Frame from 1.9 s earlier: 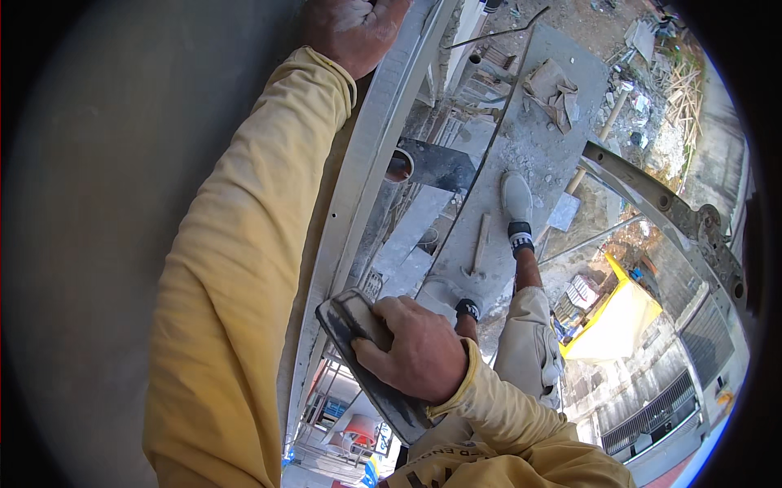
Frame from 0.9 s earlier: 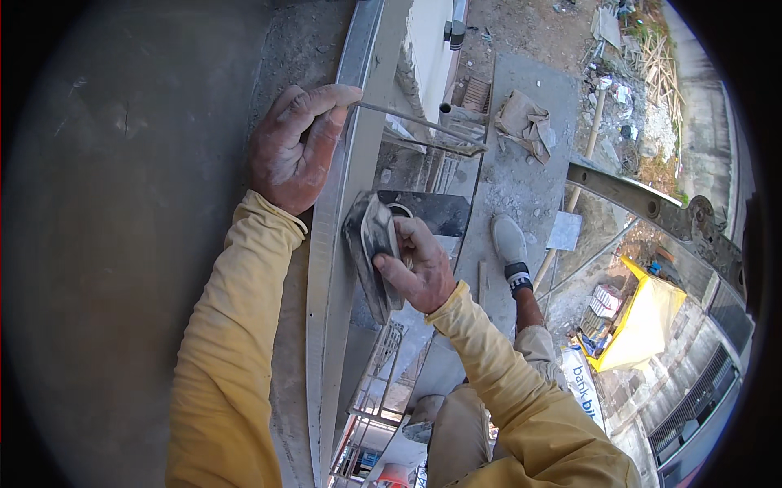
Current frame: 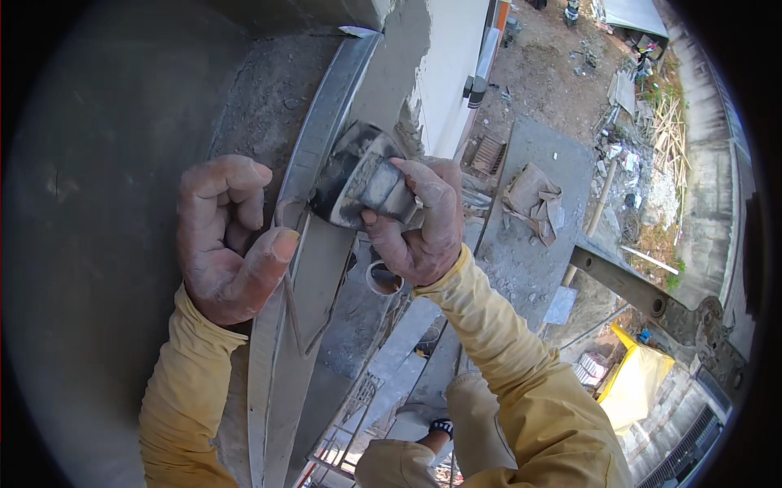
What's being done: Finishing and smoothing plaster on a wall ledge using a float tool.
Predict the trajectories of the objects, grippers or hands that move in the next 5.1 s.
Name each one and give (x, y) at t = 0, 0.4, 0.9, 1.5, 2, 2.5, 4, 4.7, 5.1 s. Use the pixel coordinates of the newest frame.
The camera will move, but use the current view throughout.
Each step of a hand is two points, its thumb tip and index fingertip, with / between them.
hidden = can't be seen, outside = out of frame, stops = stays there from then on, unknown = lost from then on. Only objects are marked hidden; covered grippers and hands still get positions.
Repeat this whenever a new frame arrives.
black plastering float: (364, 181) (434, 90) (416, 75) (389, 177) (343, 198) (436, 56) (364, 216) (421, 54) (404, 92)
bent metal rod clamp: (296, 323) (282, 303) (263, 290) (259, 323) stops
left hand: (294, 245)/(252, 163) (275, 230)/(234, 133) (252, 202)/(234, 127) (228, 432)/(139, 328) (382, 480)/(379, 449) (360, 412)/(354, 391) (363, 374)/(360, 364) (362, 368)/(359, 360) (362, 367)/(359, 361)
right hand: (373, 211)/(393, 162) (438, 73)/(465, 58) (428, 60)/(437, 35) (395, 193)/(405, 149) (355, 216)/(365, 186) (449, 36)/(466, 25) (379, 230)/(381, 192) (423, 38)/(449, 26) (423, 65)/(429, 58)

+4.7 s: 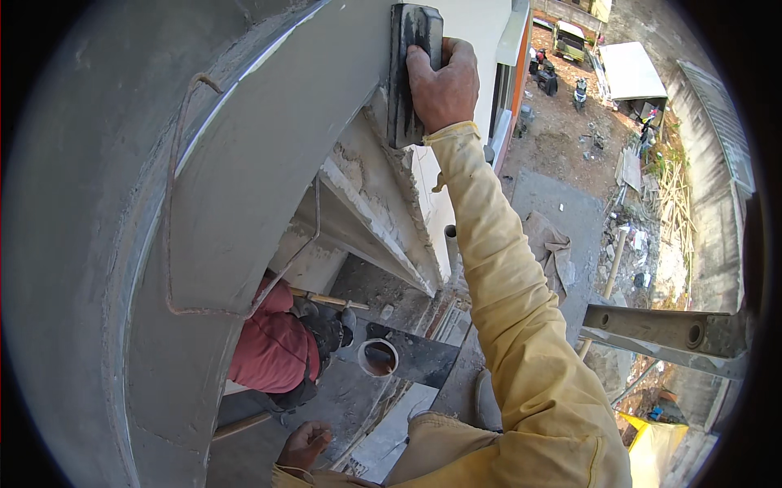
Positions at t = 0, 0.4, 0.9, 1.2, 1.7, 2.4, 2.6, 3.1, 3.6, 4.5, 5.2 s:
black plastering float: (413, 71) (394, 104) (364, 141) (360, 105) (432, 96) (390, 123) (309, 153) (422, 77) (388, 133) (359, 141) (402, 76)
right hand: (412, 50)/(439, 46) (409, 69)/(422, 77) (364, 164)/(394, 126) (356, 107)/(394, 78) (440, 72)/(463, 75) (380, 131)/(413, 102) (319, 186)/(342, 139) (431, 46)/(461, 44) (384, 140)/(418, 113) (368, 105)/(397, 109) (394, 43)/(437, 34)

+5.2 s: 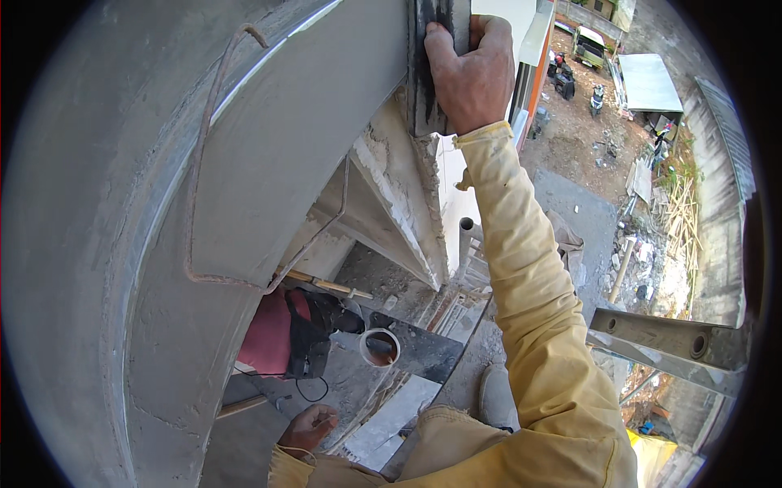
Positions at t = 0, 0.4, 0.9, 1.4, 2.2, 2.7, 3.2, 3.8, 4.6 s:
black plastering float: (435, 61) (383, 118) (350, 124) (425, 74) (423, 47) (373, 95) (327, 131) (444, 37) (393, 77)
left hand: (335, 420)/(335, 413) (334, 418)/(334, 411) (334, 418)/(333, 411) (336, 348)/(311, 304) (305, 304)/(279, 256) (314, 321)/(275, 267) (315, 325)/(274, 271) (325, 322)/(284, 270) (327, 329)/(286, 274)
right hand: (431, 27)/(472, 24) (397, 82)/(425, 84) (352, 162)/(382, 121) (445, 40)/(460, 51) (418, 46)/(450, 32) (382, 53)/(411, 55) (341, 166)/(373, 117) (458, 8)/(485, 18) (392, 89)/(424, 67)

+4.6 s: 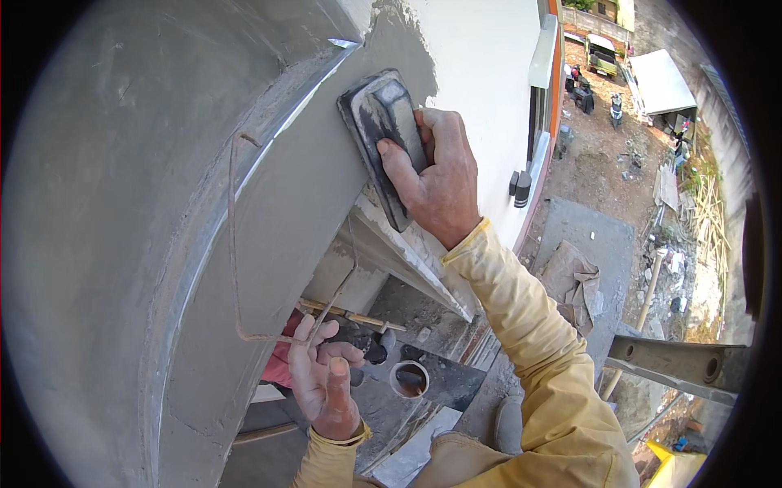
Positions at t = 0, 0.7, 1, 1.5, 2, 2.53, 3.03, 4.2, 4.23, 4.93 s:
black plastering float: (387, 140) (392, 80) (431, 133) (411, 58) (396, 79) (379, 137) (454, 73) (427, 88) (433, 72) (415, 105)
left hand: (335, 365)/(304, 317) (334, 371)/(302, 323) (333, 370)/(302, 324) (339, 373)/(312, 335) (340, 385)/(313, 347) (340, 386)/(318, 353) (355, 389)/(334, 352) (352, 399)/(330, 360) (354, 398)/(331, 360) (363, 449)/(339, 399)
right hand: (386, 153)/(415, 126) (387, 35)/(419, 34) (430, 114)/(451, 104) (398, 18)/(432, 5) (395, 40)/(428, 44) (383, 144)/(410, 112) (453, 40)/(478, 44) (425, 58)/(446, 50) (430, 43)/(451, 38) (421, 85)/(438, 64)

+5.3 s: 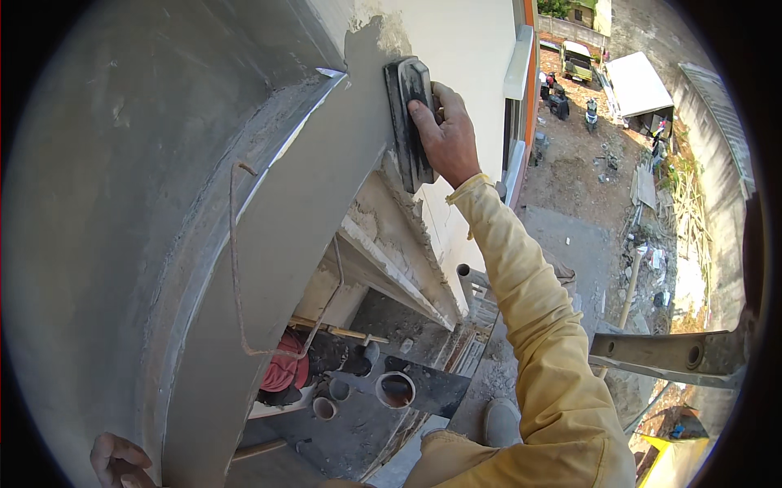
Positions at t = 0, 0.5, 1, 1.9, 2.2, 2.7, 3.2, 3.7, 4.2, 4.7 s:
black plastering float: (412, 122) (417, 200) (421, 103) (372, 176) (429, 121) (427, 136) (399, 127) (423, 170) (429, 163) (435, 146)
left hand: (131, 483)/(105, 430) (130, 413)/(140, 410) (132, 418)/(136, 426) (127, 417)/(133, 427) (127, 414)/(134, 426) (126, 414)/(136, 426) (126, 418)/(132, 429) stops
right hand: (410, 100)/(425, 83) (416, 186)/(428, 172) (424, 78)/(446, 78) (372, 179)/(401, 154) (435, 92)/(459, 97) (430, 111)/(451, 115) (396, 106)/(426, 96) (431, 144)/(447, 149) (431, 144)/(448, 139) (436, 122)/(450, 121)

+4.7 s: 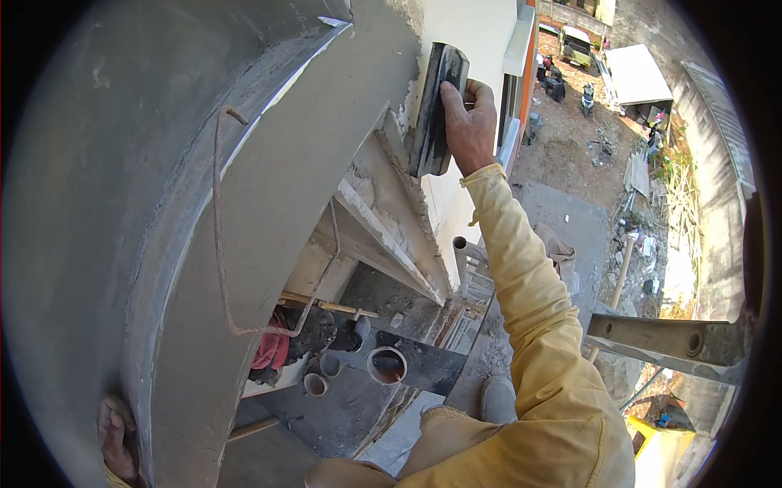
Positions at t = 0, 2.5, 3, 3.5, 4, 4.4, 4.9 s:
black plastering float: (437, 110) (338, 189) (420, 74) (406, 115) (450, 331) (365, 307) (373, 185)
bent metal rod clamp: (222, 281) (222, 281) (222, 281) (222, 281) (302, 269) (414, 85) (407, 87)
right hand: (441, 85)/(455, 86) (342, 211)/(373, 169) (423, 42)/(452, 48) (411, 84)/(434, 88) (455, 321)/(451, 301) (377, 265)/(389, 250) (389, 126)/(390, 140)

